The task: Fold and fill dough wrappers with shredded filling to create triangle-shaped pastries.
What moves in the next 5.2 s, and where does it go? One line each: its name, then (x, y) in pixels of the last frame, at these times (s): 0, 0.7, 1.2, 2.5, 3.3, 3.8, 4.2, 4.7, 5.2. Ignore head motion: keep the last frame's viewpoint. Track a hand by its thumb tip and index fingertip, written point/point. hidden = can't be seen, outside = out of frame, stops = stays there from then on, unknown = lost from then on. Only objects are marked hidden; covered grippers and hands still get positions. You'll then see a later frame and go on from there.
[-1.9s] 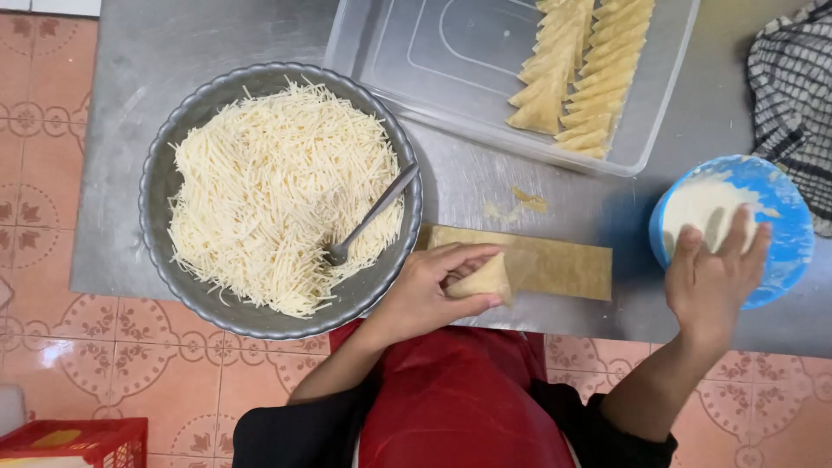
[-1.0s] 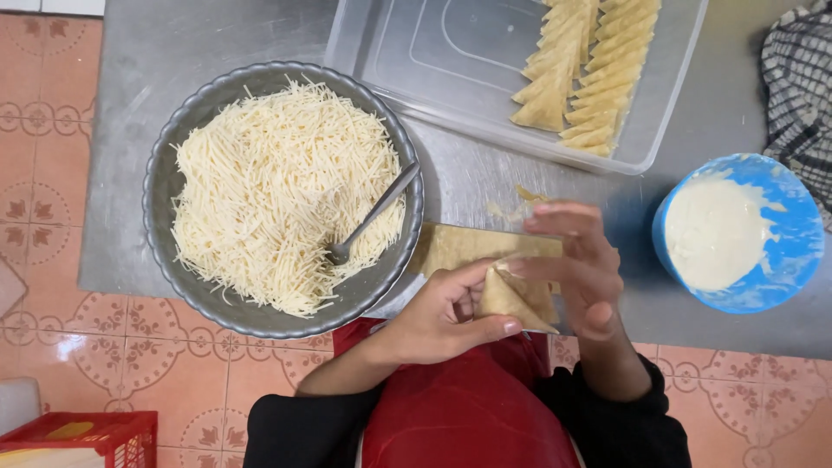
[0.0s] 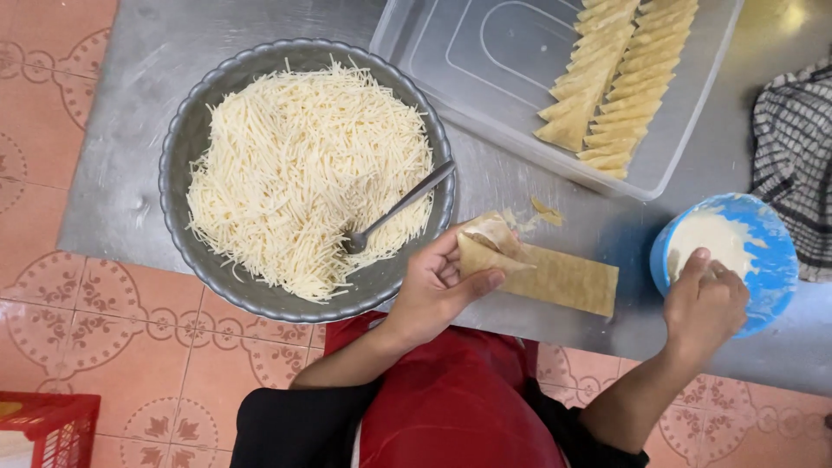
triangle-folded dough pastry: (491, 248) (511, 277) (507, 270) (516, 276) (529, 279) (535, 259) (635, 118) (563, 129) (560, 133)
thin dough wrapper: (549, 276) (549, 276) (549, 276) (549, 276) (549, 276) (549, 276) (549, 276) (549, 276) (523, 253)
left hand: (497, 277)/(497, 229) (520, 309)/(526, 247) (509, 299)/(519, 239) (504, 286)/(518, 254) (520, 298)/(514, 270) (513, 272)/(510, 247) (504, 270)/(506, 257) (492, 268)/(496, 260) (512, 278)/(515, 268)
right hand: (707, 265)/(724, 266) (620, 294)/(528, 259) (598, 308)/(528, 269) (533, 291)/(568, 260) (571, 290)/(577, 249) (523, 275)/(564, 247) (634, 131)/(688, 93) (573, 129)/(574, 80) (589, 265)/(617, 247)

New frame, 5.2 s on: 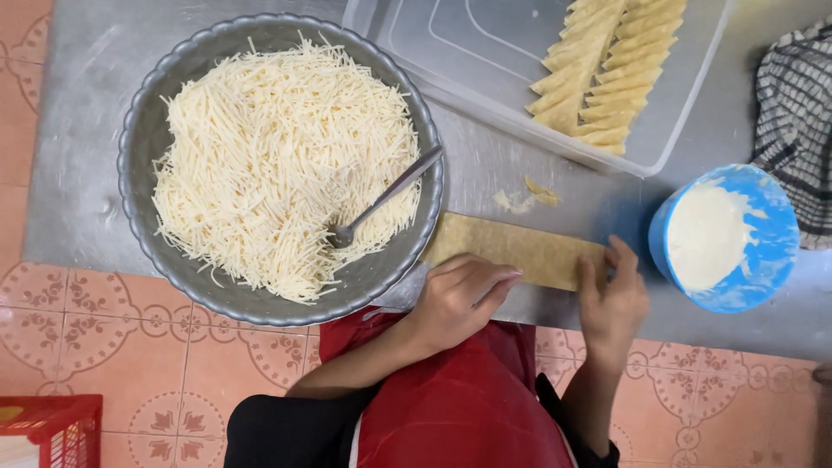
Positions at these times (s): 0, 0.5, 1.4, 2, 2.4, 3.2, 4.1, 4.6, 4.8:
thin dough wrapper: (520, 252) (545, 299) (575, 279) (583, 279) (470, 259) (635, 309) (570, 344) (546, 345) (532, 347)
thin dough wrapper: hidden hidden hidden hidden (537, 259) (511, 252) stops
left hand: (509, 281)/(513, 272) (533, 314)/(537, 266) (536, 291)/(540, 255) (532, 282)/(540, 259) (431, 274)/(448, 270) (545, 338)/(572, 305) (509, 334)/(521, 334) (490, 333)/(507, 334) (481, 332)/(497, 329)
right hand: (590, 258)/(619, 240) (543, 287)/(563, 260) (534, 300)/(570, 265) (560, 285)/(578, 266) (619, 264)/(629, 254) (588, 298)/(632, 265) (529, 331)/(556, 257) (541, 331)/(578, 277) (541, 327)/(580, 292)

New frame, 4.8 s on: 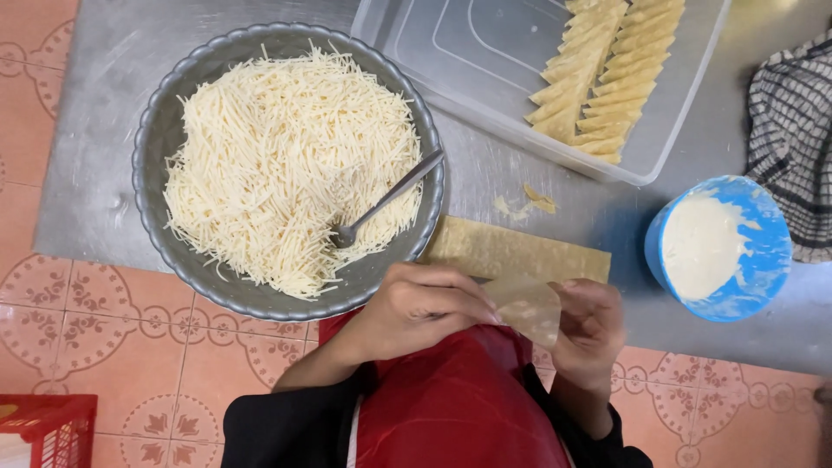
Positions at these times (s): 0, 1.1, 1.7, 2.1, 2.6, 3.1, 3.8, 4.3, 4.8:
thin dough wrapper: (526, 307) (462, 320) (242, 196) (218, 192) (225, 191) (227, 190) (242, 193) (289, 195) (268, 207)
metal spoon: (386, 199) (386, 199) (360, 220) (343, 211) (366, 196) (324, 216) (367, 219) (322, 197) (300, 215)
left hand: (475, 316)/(491, 312) (441, 328)/(461, 293) (293, 220)/(272, 190) (272, 211)/(239, 185) (277, 212)/(242, 188) (276, 211)/(242, 185) (280, 214)/(250, 192) (316, 235)/(285, 194) (313, 237)/(265, 187)
right hand: (532, 320)/(571, 285) (489, 323)/(463, 288) (399, 213)/(350, 189) (377, 228)/(325, 215) (429, 222)/(381, 189) (355, 206)/(343, 210) (407, 201)/(409, 191) (402, 173)/(406, 151) (406, 216)/(390, 234)

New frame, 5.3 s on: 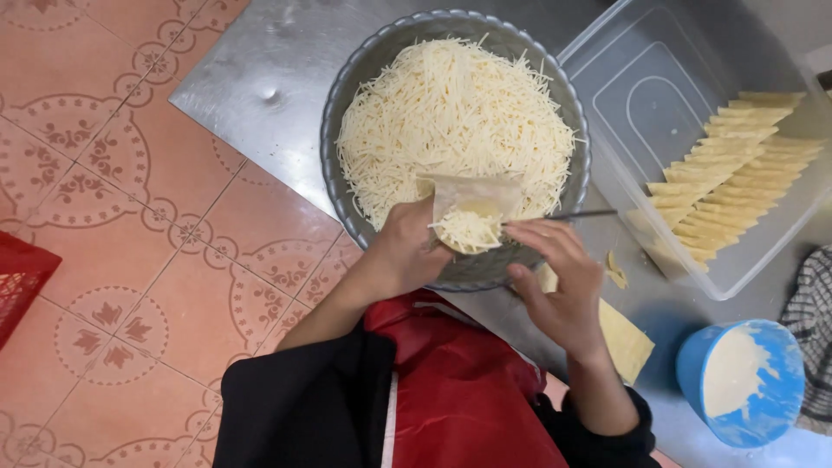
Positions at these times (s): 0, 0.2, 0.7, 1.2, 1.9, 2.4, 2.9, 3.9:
thin dough wrapper: (471, 213) (505, 235) (529, 254) (541, 242) (565, 240) (545, 243) (559, 253) (581, 309)
left hand: (471, 241)/(484, 200) (504, 278)/(504, 234) (516, 267)/(523, 249) (537, 273)/(553, 215) (551, 270)/(561, 246) (504, 271)/(548, 254) (561, 301)/(570, 258) (563, 340)/(558, 327)
right hand: (505, 261)/(510, 230) (515, 266)/(510, 232) (543, 278)/(520, 254) (546, 266)/(532, 236) (576, 277)/(571, 239) (593, 279)/(589, 215) (546, 294)/(592, 251) (598, 338)/(598, 289)

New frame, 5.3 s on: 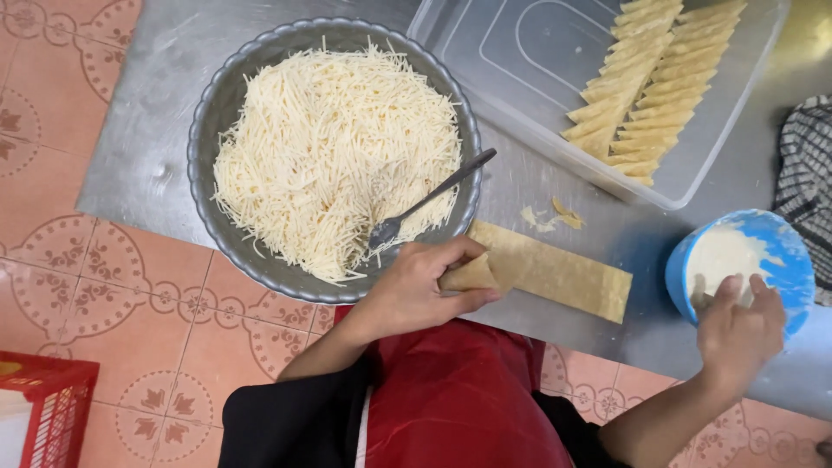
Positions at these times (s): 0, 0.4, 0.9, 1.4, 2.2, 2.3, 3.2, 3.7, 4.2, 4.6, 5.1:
thin dough wrapper: (473, 273) (486, 260) (519, 300) (507, 248) (540, 316) (539, 323) (694, 228) (598, 133) (585, 126) (588, 137) (588, 137)
left hand: (496, 299)/(486, 258) (510, 284)/(509, 235) (539, 329)/(547, 269) (518, 265)/(519, 228) (519, 325)/(545, 288) (527, 327)/(543, 296) (517, 280)/(519, 271) (514, 275)/(517, 268) (513, 274)/(516, 267) (509, 276)/(511, 269) (519, 287)/(519, 282)
right hand: (724, 278)/(740, 286) (819, 340)/(780, 314) (615, 306)/(534, 275) (473, 302)/(492, 275) (544, 301)/(578, 265) (547, 309)/(576, 266) (693, 237)/(758, 226) (611, 147)/(607, 114) (602, 144)/(574, 111) (661, 157)/(673, 135) (601, 281)/(633, 263)

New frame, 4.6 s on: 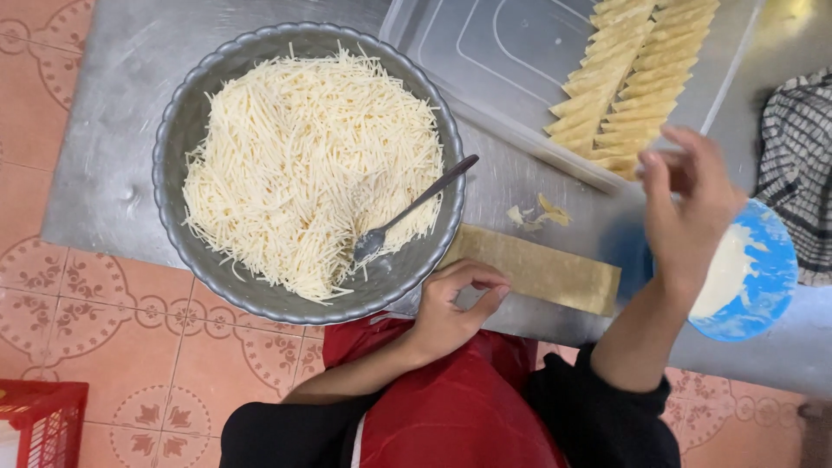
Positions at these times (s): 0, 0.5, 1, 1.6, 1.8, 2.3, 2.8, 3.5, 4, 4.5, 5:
thin dough wrapper: (537, 269) (538, 274) (542, 322) (520, 321) (519, 323) (521, 313) (534, 298) (525, 326) (535, 330) (495, 379) (381, 317)
metal spoon: (413, 205) (413, 205) (413, 205) (413, 205) (413, 205) (413, 205) (413, 205) (413, 205) (413, 205) (413, 205) (398, 212)
left hand: (500, 291)/(502, 284) (511, 302)/(511, 297) (534, 333)/(535, 291) (489, 316)/(514, 284) (495, 320)/(515, 284) (507, 320)/(502, 287) (492, 295)/(499, 273) (483, 317)/(496, 316) (465, 321)/(518, 295) (470, 354)/(493, 344) (436, 345)/(442, 288)
right hand: (651, 161)/(663, 139) (594, 286)/(626, 267) (533, 325)/(552, 299) (530, 319)/(559, 285) (515, 322)/(550, 276) (530, 307)/(554, 284) (540, 292)/(584, 262) (533, 310)/(572, 274) (533, 312)/(567, 294) (558, 322)/(561, 309) (421, 210)/(411, 170)

